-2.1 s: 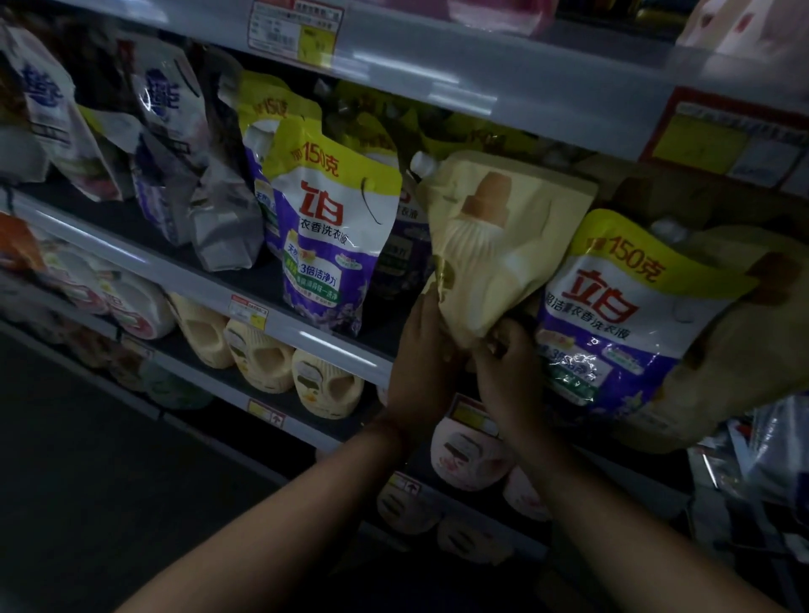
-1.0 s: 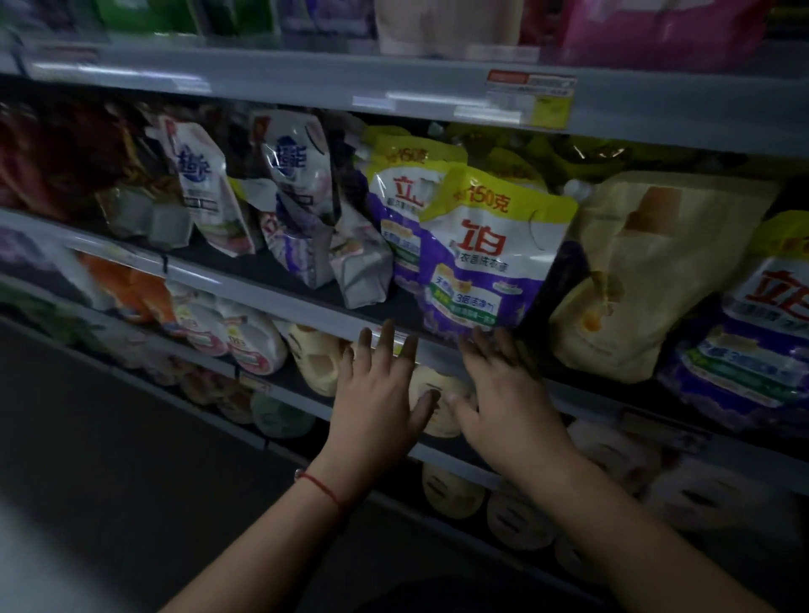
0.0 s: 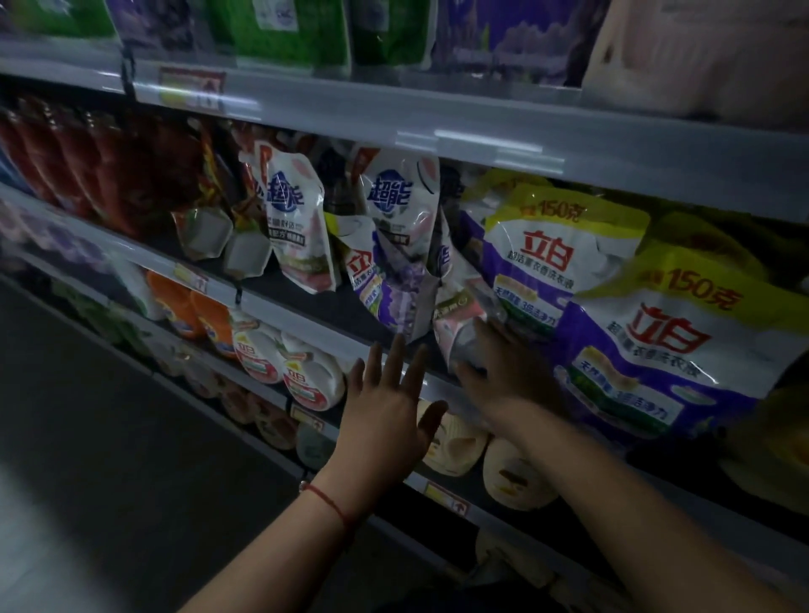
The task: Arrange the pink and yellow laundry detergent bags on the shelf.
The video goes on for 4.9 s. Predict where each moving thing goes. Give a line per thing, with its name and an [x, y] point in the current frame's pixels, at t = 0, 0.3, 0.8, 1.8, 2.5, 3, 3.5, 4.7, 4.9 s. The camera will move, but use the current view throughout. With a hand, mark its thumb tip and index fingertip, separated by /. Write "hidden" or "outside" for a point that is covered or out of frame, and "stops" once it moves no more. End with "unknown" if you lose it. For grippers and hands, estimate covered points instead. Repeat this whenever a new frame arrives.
white and pink Chaoneng detergent pouch: [463, 303] [458, 298] [460, 306] [457, 298] [450, 333] [445, 362] [451, 289] [520, 295] [517, 296]
left hand: [444, 402]/[422, 341] [451, 376]/[433, 322] [427, 391]/[422, 337] [372, 391]/[365, 336] [403, 391]/[420, 360] [433, 358]/[462, 391] [452, 331]/[445, 307] [468, 375]/[460, 317] [445, 383]/[447, 328]
right hand: [455, 354]/[476, 310] [452, 322]/[462, 297] [476, 348]/[473, 343] [465, 299]/[469, 306] [465, 295]/[468, 313] [440, 329]/[443, 335] [518, 364]/[529, 359] [487, 363]/[515, 343] [488, 377]/[513, 362]

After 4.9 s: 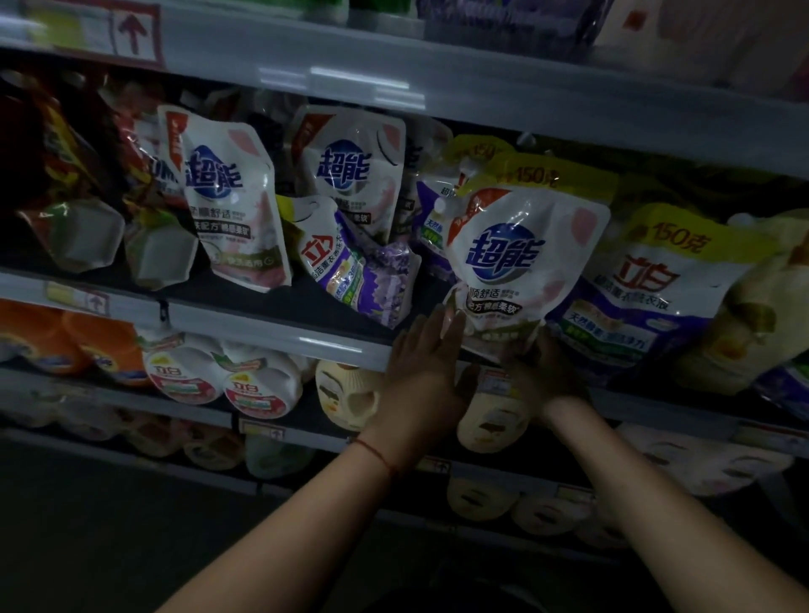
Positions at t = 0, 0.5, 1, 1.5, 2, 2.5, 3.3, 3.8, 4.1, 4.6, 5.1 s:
purple, white and yellow Liby detergent pouch: [351, 263] [351, 263] [351, 263] [351, 263] [351, 263] [338, 270] [327, 286] [351, 287] [339, 307] [326, 336] [343, 306]
left hand: [477, 364]/[458, 308] [405, 430]/[374, 371] [464, 483]/[417, 410] [412, 426]/[368, 362] [295, 359]/[282, 310] [301, 341]/[289, 283] [301, 361]/[293, 299] [298, 377]/[288, 317] [313, 379]/[312, 339] [323, 343]/[365, 358] [339, 317]/[340, 311]
right hand: [500, 348]/[511, 328] [460, 407]/[459, 349] [505, 480]/[503, 393] [430, 420]/[428, 349] [335, 328]/[350, 277] [363, 318]/[359, 309] [358, 315]/[353, 316] [380, 264]/[387, 272] [352, 254]/[360, 259] [324, 297]/[326, 298] [385, 301]/[385, 303]

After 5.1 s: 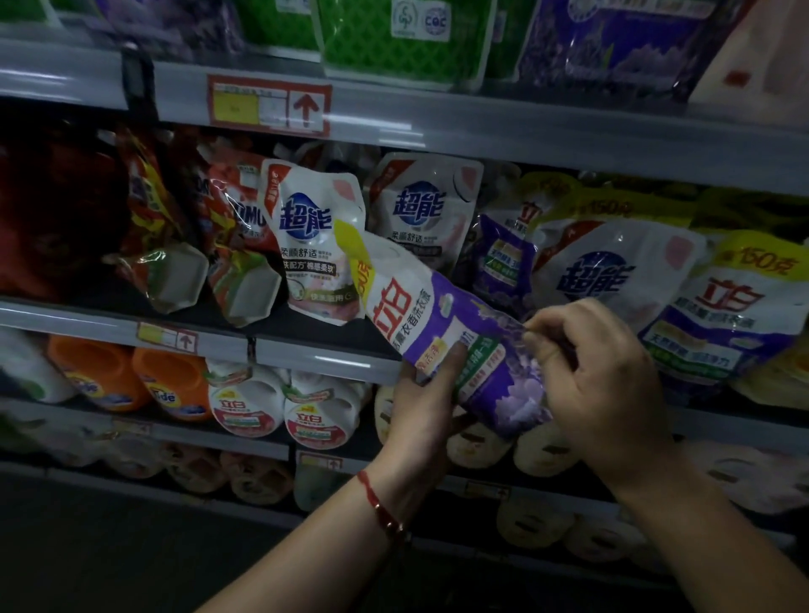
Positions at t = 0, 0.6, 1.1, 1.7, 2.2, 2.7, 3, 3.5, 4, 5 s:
purple, white and yellow Liby detergent pouch: [445, 335] [464, 269] [467, 281] stops
red OMO detergent pouch: [243, 281] [243, 281] [243, 281] [243, 281] [243, 281] [243, 281] [243, 281] [231, 275] [230, 276] [199, 303]
left hand: [463, 347]/[452, 340] [456, 307]/[434, 279] [458, 344]/[429, 297] [357, 392]/[313, 336] [286, 399]/[241, 342] [175, 342]/[161, 292] [156, 319]/[144, 264] [167, 320]/[158, 273] [189, 301]/[186, 295] [220, 327]/[224, 314]
right hand: [532, 332]/[534, 334] [513, 328]/[511, 341] [486, 343]/[482, 337] [381, 375]/[388, 316] [309, 385]/[313, 317] [181, 307]/[209, 269] [214, 280]/[230, 258] [227, 268]/[237, 275] [217, 257]/[230, 266] [201, 288]/[217, 293]

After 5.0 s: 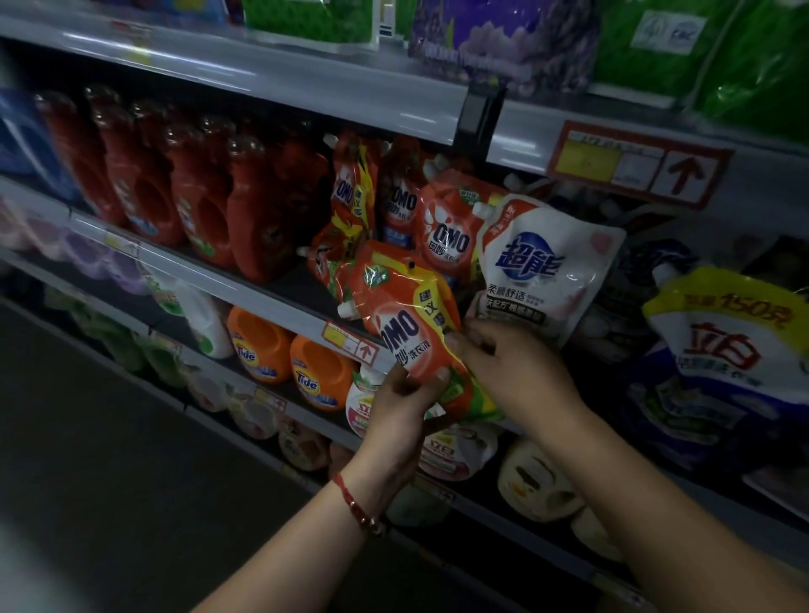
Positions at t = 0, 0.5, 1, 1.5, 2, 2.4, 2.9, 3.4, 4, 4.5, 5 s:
red OMO detergent pouch: [415, 331] [411, 318] [431, 276] [448, 269] stops
red OMO detergent pouch: [331, 263] [331, 263] [331, 263] [331, 263] [331, 263] [331, 263] [331, 263] [322, 272] [330, 278] [308, 285] [279, 299]
left hand: [445, 369]/[442, 352] [435, 350]/[418, 330] [437, 312]/[419, 272] [441, 361]/[433, 307] [372, 374]/[353, 324] [311, 361]/[297, 316] [254, 328]/[257, 282] [247, 320]/[254, 275] [248, 329]/[255, 288] [259, 333]/[273, 303] [250, 303]/[298, 332]
right hand: [448, 330]/[448, 332] [461, 307]/[468, 339] [467, 311]/[455, 326] [459, 323]/[457, 316] [406, 369]/[414, 314] [331, 346]/[347, 291] [309, 291]/[330, 244] [310, 296]/[314, 291] [339, 276]/[345, 282] [324, 256]/[335, 269] [292, 256]/[299, 266]

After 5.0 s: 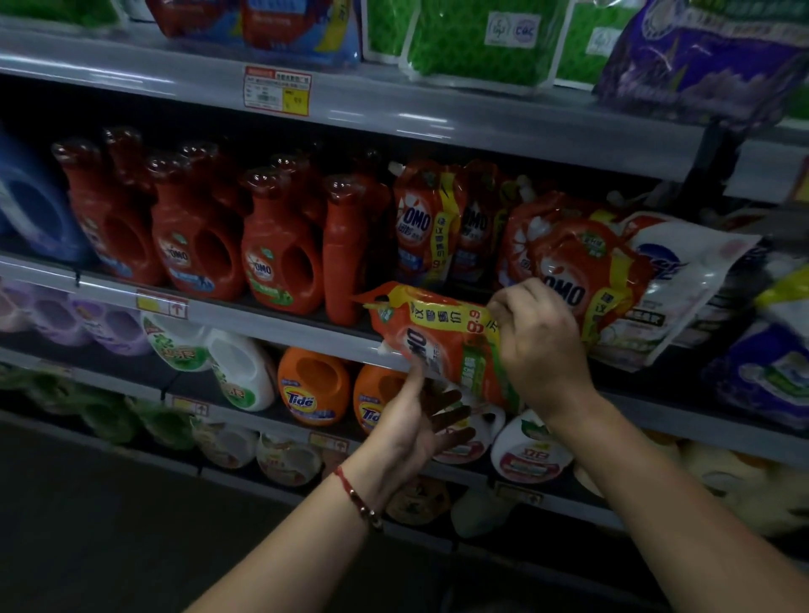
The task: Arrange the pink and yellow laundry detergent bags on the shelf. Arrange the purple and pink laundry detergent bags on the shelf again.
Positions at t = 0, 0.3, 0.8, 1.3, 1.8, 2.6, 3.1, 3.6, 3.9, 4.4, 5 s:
red OMO detergent pouch: [442, 344] [442, 366] [426, 340] [417, 315] [432, 268] [448, 264] [448, 264] hidden hidden hidden hidden
left hand: [418, 354]/[454, 373] [427, 356]/[460, 372] [432, 340]/[425, 338] [436, 325]/[419, 313] [426, 306]/[406, 267] [376, 289]/[340, 232] [131, 164]/[49, 19] unknown
right hand: [500, 302]/[495, 310] [501, 330]/[498, 339] [483, 346]/[491, 344] [480, 308]/[481, 324] [453, 310]/[451, 313] [428, 282]/[433, 220] [229, 132]/[243, 5] unknown

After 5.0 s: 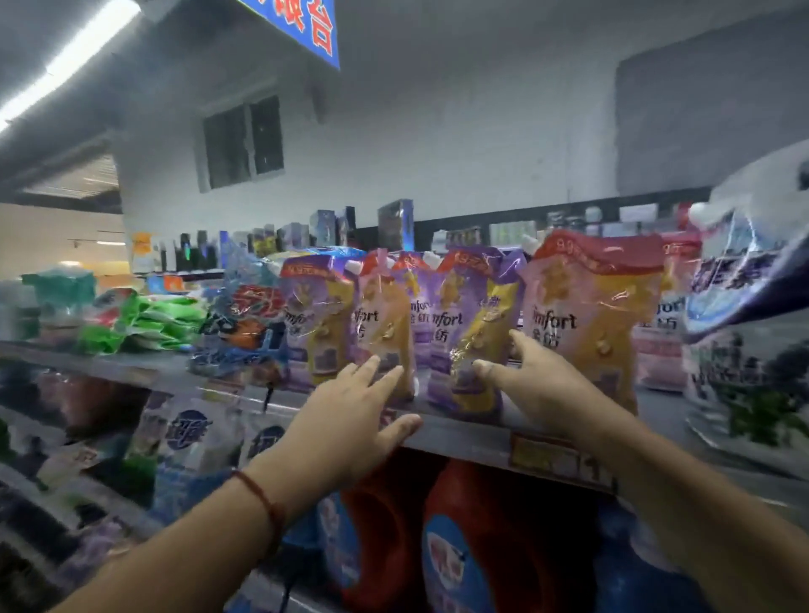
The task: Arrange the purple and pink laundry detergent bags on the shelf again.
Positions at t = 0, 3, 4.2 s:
purple and yellow Comfort pouch: [470, 331] [280, 537] [299, 368]
pink and yellow Comfort pouch: [386, 322] [386, 322] [482, 322]
left hand: [421, 412]/[404, 355] [261, 539]/[291, 542] [263, 377]/[269, 362]
right hand: [469, 358]/[491, 339] [221, 590]/[255, 494] [520, 331]/[508, 335]

